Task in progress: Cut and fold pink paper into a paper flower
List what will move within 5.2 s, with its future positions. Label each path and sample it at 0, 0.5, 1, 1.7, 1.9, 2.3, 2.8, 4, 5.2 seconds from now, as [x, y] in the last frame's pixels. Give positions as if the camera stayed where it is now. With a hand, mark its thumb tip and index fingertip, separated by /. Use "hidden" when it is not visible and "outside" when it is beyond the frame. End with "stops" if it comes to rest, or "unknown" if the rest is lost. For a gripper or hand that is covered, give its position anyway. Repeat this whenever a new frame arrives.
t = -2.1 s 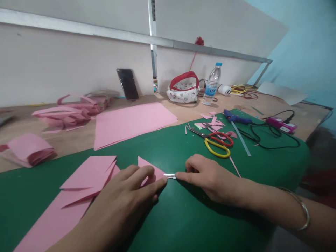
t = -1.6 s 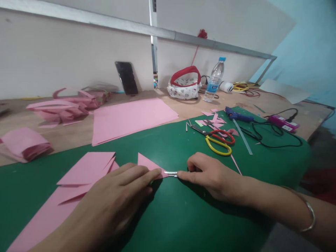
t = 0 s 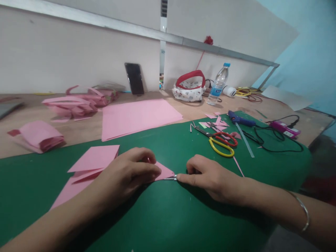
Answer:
metal craft knife: [175, 178] [164, 183] [159, 184] [156, 170] [193, 145] [212, 146] stops
folded pink paper triangle: [163, 172] [161, 172] [161, 173] [160, 175] [157, 172] [154, 167] [114, 179] hidden hidden
folded pink paper triangle: hidden hidden hidden hidden hidden [162, 174] [151, 170] [166, 170] [172, 173]
left hand: [154, 173]/[161, 176] [153, 175]/[160, 179] [154, 174]/[160, 179] [152, 174]/[161, 175] [156, 181]/[163, 166] [150, 165]/[158, 168] [133, 173]/[140, 166] [154, 157]/[147, 166] [158, 162]/[151, 170]
right hand: [191, 183]/[177, 181] [184, 187]/[171, 182] [177, 188]/[175, 186] [188, 166]/[172, 170] [206, 146]/[194, 143] [174, 168]/[173, 166] [166, 174]/[161, 169] [168, 164]/[167, 161] [170, 163]/[169, 159]

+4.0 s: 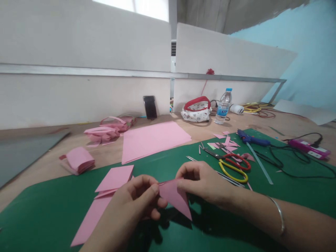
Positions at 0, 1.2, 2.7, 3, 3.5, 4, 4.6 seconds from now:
folded pink paper triangle: [176, 197] [182, 200] [186, 216] [182, 210] [185, 215] [185, 211] [192, 216]
left hand: [166, 183]/[160, 191] [169, 187]/[164, 195] [178, 196]/[172, 218] [174, 197]/[169, 221] [175, 201]/[173, 227] [176, 199]/[174, 220] [180, 211]/[182, 199]
right hand: [178, 189]/[177, 186] [181, 189]/[179, 184] [184, 196]/[176, 207] [175, 187]/[175, 195] [181, 200]/[180, 206] [182, 185]/[179, 190] [187, 199]/[192, 207]

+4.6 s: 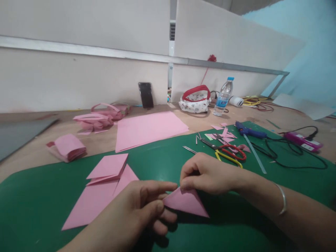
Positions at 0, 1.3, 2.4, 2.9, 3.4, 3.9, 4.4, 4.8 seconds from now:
metal craft knife: [191, 150] [207, 158] [188, 182] [182, 189] [185, 187] [188, 188] [187, 189] [182, 194]
folded pink paper triangle: hidden [160, 209] [163, 202] [165, 202] [167, 197] [168, 197] [167, 201] [168, 201]
folded pink paper triangle: [186, 202] [113, 186] stops
left hand: [174, 198]/[177, 187] [155, 205]/[158, 205] [157, 208]/[154, 210] [166, 209]/[169, 205] [165, 209]/[167, 216] [165, 207]/[173, 214] [162, 211]/[178, 181] [161, 213]/[176, 181]
right hand: [182, 187]/[186, 194] [215, 162]/[214, 162] [202, 174]/[189, 180] [197, 191]/[181, 194] [198, 194]/[183, 194] [200, 198]/[200, 192] [191, 205]/[179, 200] [195, 207]/[186, 201]

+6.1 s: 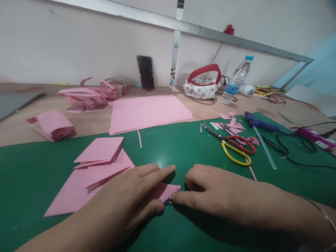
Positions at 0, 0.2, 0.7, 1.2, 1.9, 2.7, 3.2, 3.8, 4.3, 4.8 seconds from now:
metal craft knife: [171, 200] [175, 199] [175, 202] [175, 204] [199, 149] [231, 142] stops
red and yellow scissors: [230, 145] [230, 145] [230, 145] [230, 145] [230, 145] [230, 145] [230, 145] [233, 147] [247, 111] [181, 161]
folded pink paper triangle: [165, 192] [162, 194] [160, 195] [160, 195] [159, 195] [156, 204] [166, 201] [147, 181] [134, 171] [134, 175]
left hand: [162, 201]/[174, 172] [156, 217]/[168, 176] [149, 215]/[165, 176] [148, 211]/[167, 174] [152, 193]/[170, 190] [153, 195]/[151, 200] unknown
right hand: [183, 208]/[182, 205] [188, 212]/[181, 207] [193, 215]/[180, 208] [189, 218]/[184, 213] [218, 152]/[199, 152] [162, 200]/[164, 193] [171, 191]/[174, 186] [227, 147]/[225, 139] [219, 119]/[218, 108] [161, 180]/[159, 152]

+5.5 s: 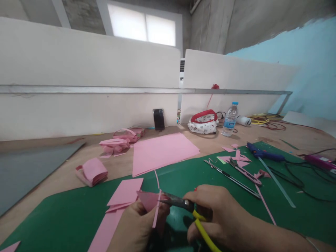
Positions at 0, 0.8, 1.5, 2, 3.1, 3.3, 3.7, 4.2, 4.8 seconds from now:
red and yellow scissors: [194, 211] [194, 212] [204, 189] [201, 206] [200, 204] [202, 198] [197, 212] [196, 213] [195, 216]
folded pink paper triangle: [153, 204] [154, 205] [169, 215] [182, 224] [176, 219] [174, 218] [175, 217] [176, 220] [177, 223]
right hand: [183, 245]/[192, 221] [182, 243]/[195, 221] [189, 214]/[185, 191] [181, 232]/[181, 204] [192, 221]/[191, 209] [192, 212]/[190, 204] [190, 242]/[189, 220] [188, 239]/[189, 221] [184, 245]/[188, 226]

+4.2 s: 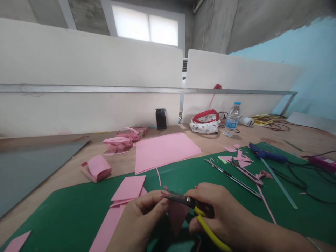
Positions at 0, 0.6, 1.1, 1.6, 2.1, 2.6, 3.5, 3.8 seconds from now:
red and yellow scissors: [197, 209] [196, 213] [196, 217] [196, 219] [196, 220] [197, 221] [197, 226] [197, 227]
folded pink paper triangle: [177, 215] [179, 218] [178, 222] [179, 223] [180, 226] [181, 228] [181, 232] [182, 233]
left hand: [174, 197]/[176, 199] [175, 202]/[178, 204] [175, 201]/[179, 206] [176, 203]/[179, 210] [179, 211]/[180, 214] [179, 218]/[185, 216] [182, 211]/[185, 217] [182, 212]/[184, 222]
right hand: [189, 234]/[190, 217] [185, 240]/[189, 222] [186, 243]/[192, 225] [187, 242]/[194, 228] [194, 241]/[196, 225] [194, 238]/[194, 225] [183, 237]/[199, 230] [181, 236]/[199, 229]

